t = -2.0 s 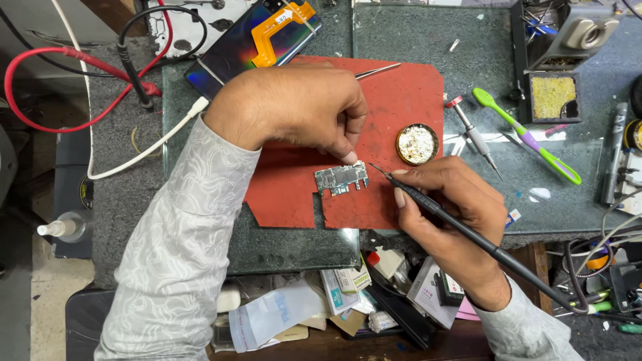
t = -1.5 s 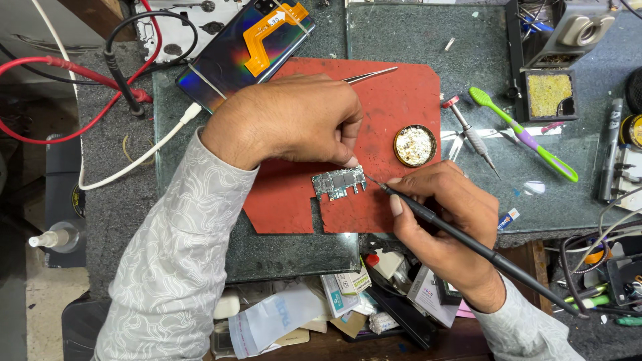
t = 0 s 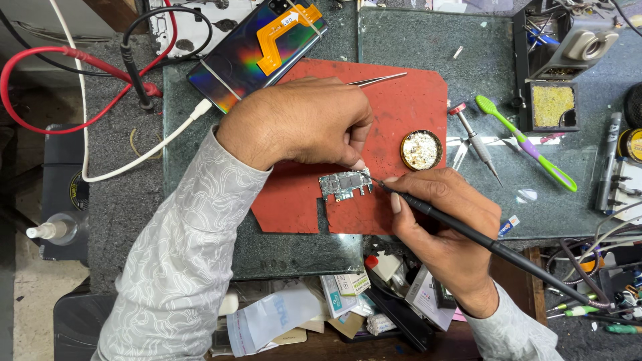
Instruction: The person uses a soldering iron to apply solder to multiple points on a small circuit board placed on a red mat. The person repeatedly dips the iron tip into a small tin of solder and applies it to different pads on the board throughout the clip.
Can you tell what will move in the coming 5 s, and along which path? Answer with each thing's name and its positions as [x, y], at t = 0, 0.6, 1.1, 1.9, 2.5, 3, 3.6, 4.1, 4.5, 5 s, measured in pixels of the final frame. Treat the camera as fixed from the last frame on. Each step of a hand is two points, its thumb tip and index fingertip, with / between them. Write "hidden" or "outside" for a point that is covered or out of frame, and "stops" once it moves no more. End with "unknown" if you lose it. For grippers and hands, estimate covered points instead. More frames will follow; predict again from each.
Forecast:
black soldering iron: [467, 232] [467, 232] [467, 233] [466, 233] [465, 233] [464, 235] [465, 240] [461, 243] [457, 248] [457, 249]

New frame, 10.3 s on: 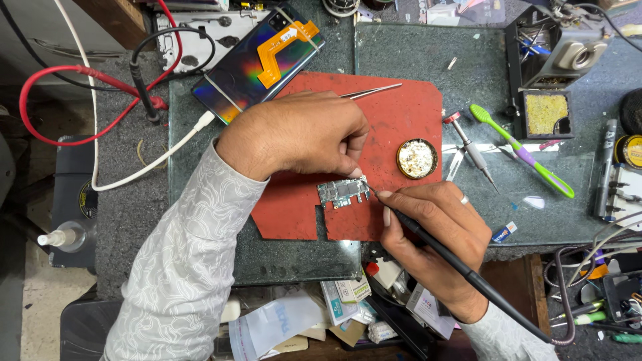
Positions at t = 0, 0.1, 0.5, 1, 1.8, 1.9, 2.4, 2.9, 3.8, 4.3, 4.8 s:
black soldering iron: [450, 258] [452, 258] [450, 258] [450, 258] [450, 259] [450, 259] [450, 258] [450, 258] [528, 220] [509, 219] [507, 222]
left hand: [351, 176]/[340, 159] [351, 177]/[341, 158] [351, 176]/[341, 158] [352, 176]/[341, 159] [352, 178]/[341, 159] [352, 177]/[341, 159] [353, 178]/[342, 159] [353, 177]/[340, 158] [356, 171]/[341, 158] [350, 162]/[347, 155] [361, 174]/[345, 159]
right hand: [386, 210]/[388, 196] [387, 211]/[389, 196] [386, 211]/[388, 195] [386, 211]/[387, 195] [385, 211]/[387, 194] [386, 210]/[387, 194] [386, 211]/[387, 195] [387, 211]/[388, 194] [454, 168]/[459, 155] [444, 172]/[446, 155] [445, 173]/[448, 159]

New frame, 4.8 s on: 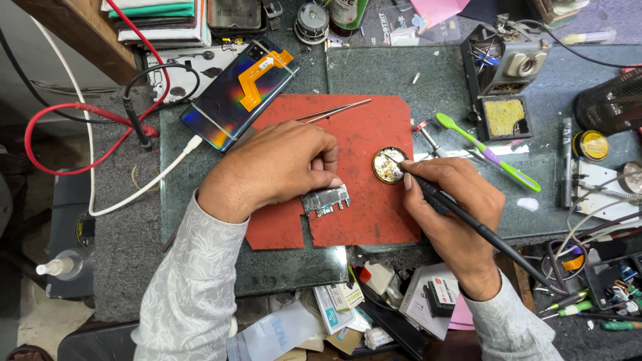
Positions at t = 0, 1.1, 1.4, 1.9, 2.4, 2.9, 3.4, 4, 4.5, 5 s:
black soldering iron: [466, 218] [464, 216] [464, 236] [423, 252] [425, 250] [425, 246] [425, 248] [421, 247] stops
right hand: [410, 178]/[410, 165] [409, 178]/[412, 165] [415, 188]/[410, 176] [372, 218]/[368, 203] stops

